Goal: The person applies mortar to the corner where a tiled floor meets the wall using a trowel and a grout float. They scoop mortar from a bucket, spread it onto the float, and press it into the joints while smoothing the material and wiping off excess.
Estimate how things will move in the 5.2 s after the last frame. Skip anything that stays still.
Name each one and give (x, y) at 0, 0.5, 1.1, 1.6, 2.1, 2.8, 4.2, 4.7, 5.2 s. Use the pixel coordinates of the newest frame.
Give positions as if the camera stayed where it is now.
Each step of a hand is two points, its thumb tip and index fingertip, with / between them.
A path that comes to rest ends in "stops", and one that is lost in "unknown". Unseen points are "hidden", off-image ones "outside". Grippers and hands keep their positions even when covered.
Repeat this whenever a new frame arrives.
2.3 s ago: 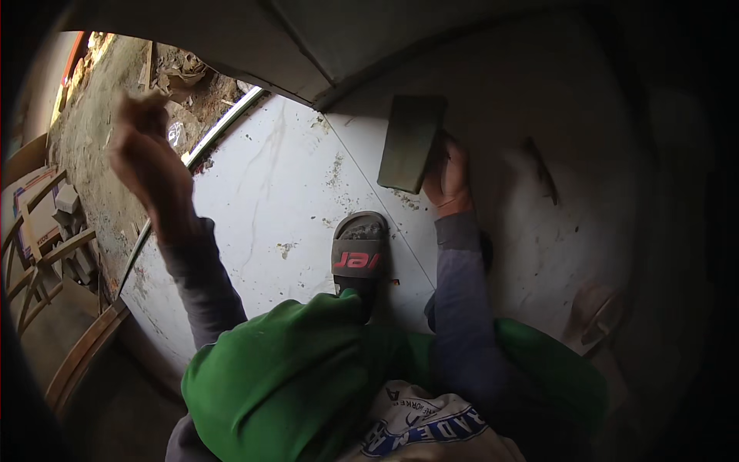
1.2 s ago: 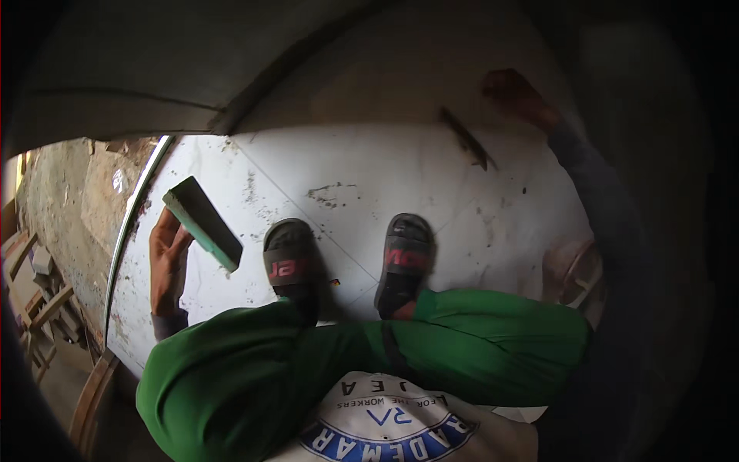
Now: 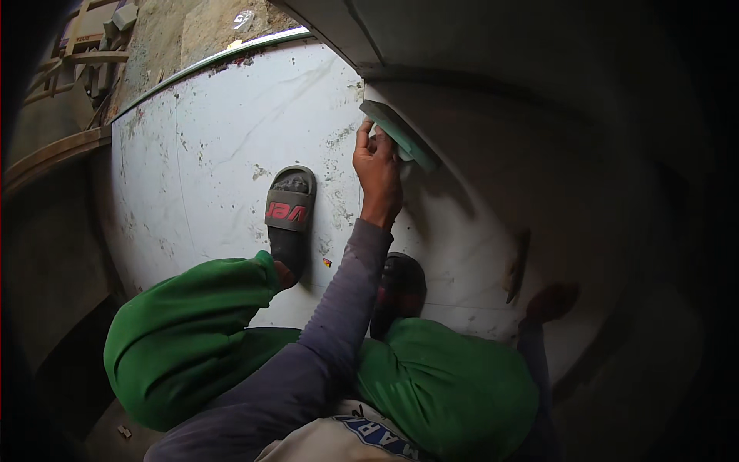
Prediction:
green sponge grout float: (400, 134) (400, 92) (395, 89) (417, 99) (447, 113) (522, 137) (454, 174) (402, 94) (411, 97)
left hand: (387, 128)/(383, 115) (380, 90)/(363, 85) (385, 89)/(374, 84) (404, 96)/(396, 90) (430, 108)/(412, 101) (504, 132)/(496, 116) (430, 151)/(421, 138) (384, 92)/(366, 84) (399, 92)/(383, 84)

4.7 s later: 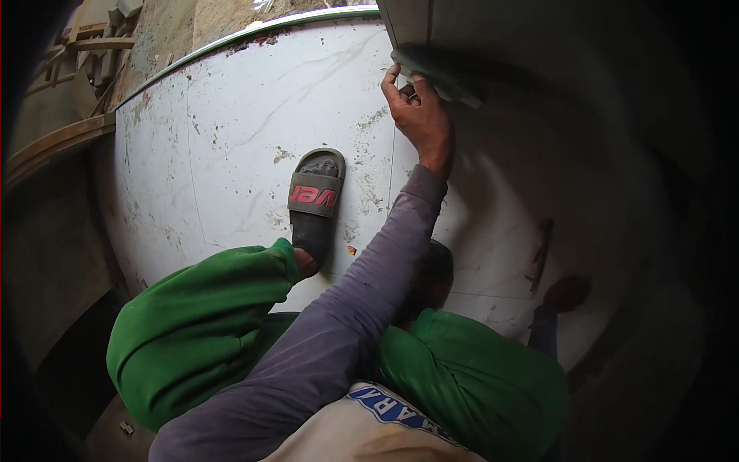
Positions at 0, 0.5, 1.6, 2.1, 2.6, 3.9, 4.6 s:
green sponge grout float: (439, 79) (448, 82) (559, 173) (539, 179) (540, 225) (541, 221) (508, 186)
left hand: (422, 74)/(402, 66) (438, 75)/(418, 67) (538, 174)/(542, 157) (300, 115)/(307, 120) (385, 25)/outside (399, 26)/outside (392, 25)/(394, 6)
right hand: (576, 276)/(588, 277) (576, 277)/(588, 277) (550, 193)/(552, 176) (536, 209)/(543, 186) (536, 238)/(545, 222) (534, 232)/(541, 222) (509, 204)/(509, 192)

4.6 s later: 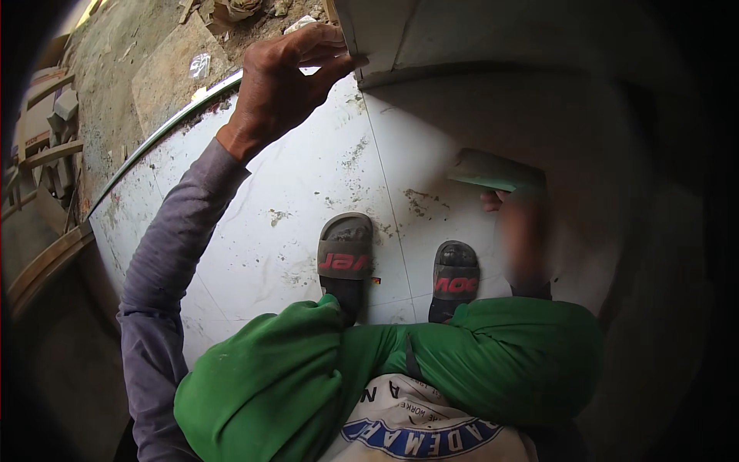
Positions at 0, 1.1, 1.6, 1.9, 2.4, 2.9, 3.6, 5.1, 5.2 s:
green sponge grout float: (497, 173) (368, 100) (404, 105) (375, 100) (392, 109) (394, 91) (407, 106) (407, 105) (410, 96)
left hand: (352, 65)/(349, 44) (337, 58)/(343, 42) (339, 62)/(345, 47) (349, 68)/(344, 51) (344, 67)/(342, 53) (343, 66)/(343, 53) (344, 64)/(346, 52) (339, 57)/(341, 51) (349, 57)/(349, 49)
right hand: (503, 189)/(499, 178) (380, 109)/(375, 99) (411, 121)/(410, 99) (382, 111)/(383, 92) (397, 122)/(397, 101) (404, 111)/(408, 87) (414, 119)/(417, 97) (409, 118)/(411, 100) (409, 109)/(412, 93)

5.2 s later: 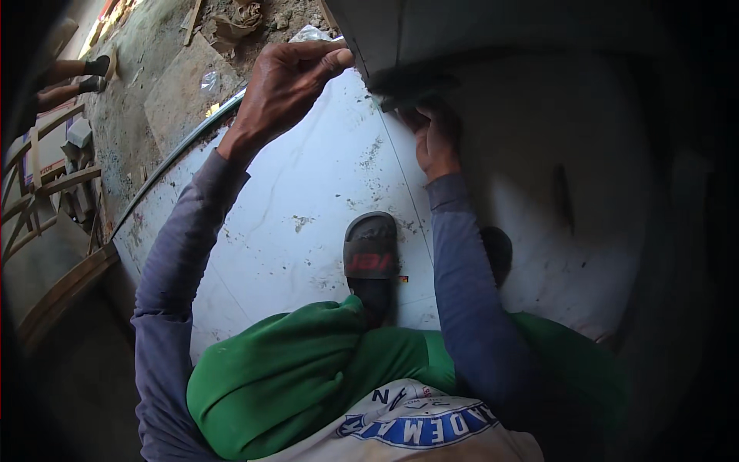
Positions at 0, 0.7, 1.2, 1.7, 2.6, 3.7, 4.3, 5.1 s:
green sponge grout float: (418, 92) (416, 89) (410, 88) (470, 122) (429, 99) (530, 72) (498, 69) (512, 85)
left hand: (349, 60)/(350, 52) (345, 64)/(347, 53) (346, 63)/(349, 53) (339, 60)/(339, 57) (308, 65)/(315, 60) unknown
right hand: (419, 105)/(420, 90) (420, 98)/(421, 83) (431, 102)/(431, 87) (482, 133)/(482, 113) (441, 107)/(437, 95) (534, 71)/(535, 68) (503, 68)/(503, 67) (519, 85)/(515, 76)

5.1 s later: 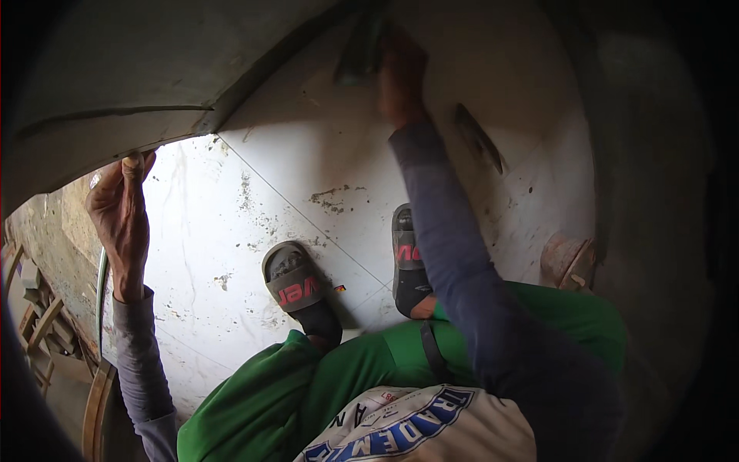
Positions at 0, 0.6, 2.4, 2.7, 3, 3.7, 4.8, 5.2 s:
green sponge grout float: (360, 46) (351, 53) (309, 223) stops
wooden hand float: (479, 137) (479, 137) (480, 131) (484, 115) (513, 114) (528, 134) (382, 170) (290, 154)
left hand: (138, 156)/(146, 140) (142, 147)/(155, 131) (135, 148)/(147, 123) (131, 151)/(142, 126) (135, 148)/(149, 126) (137, 153)/(144, 127) (147, 145)/(158, 124) (146, 147)/(156, 123)
right hand: (375, 40)/(370, 30) (359, 46)/(345, 38) (462, 168)/(468, 154) (470, 135)/(469, 136) (492, 131)/(507, 113) (519, 153)/(523, 148) (413, 198)/(375, 148) (312, 169)/(286, 135)

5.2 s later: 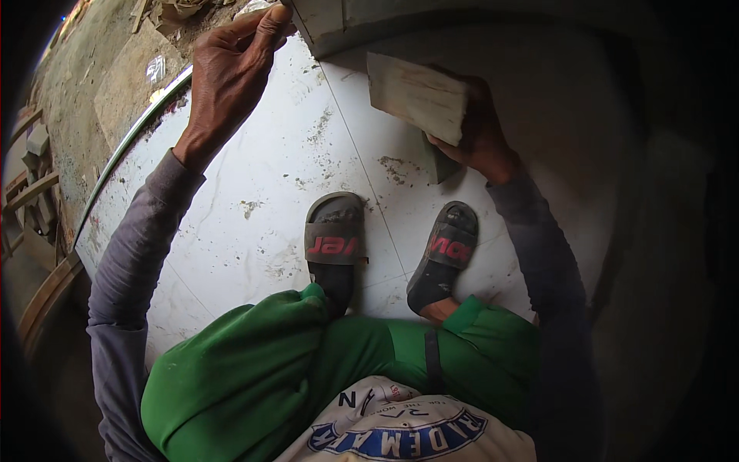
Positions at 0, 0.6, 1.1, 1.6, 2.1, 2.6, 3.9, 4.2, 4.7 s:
wooden hand float: (417, 98) (379, 71) (380, 70) (379, 78) (374, 73) (385, 79) (379, 88) (372, 80) (382, 84)
left hand: (284, 18)/(289, 12) (283, 7)/(297, 15) (286, 0)/(302, 10) (280, 2)/(298, 12) (290, 0)/(307, 9) stops
right hand: (420, 124)/(416, 82) (393, 59)/(371, 48) (393, 41)/(368, 44) (377, 78)/(364, 51) (383, 40)/(359, 46) (374, 74)/(367, 41) (372, 88)/(368, 63) (368, 81)/(361, 62) (376, 75)/(370, 45)

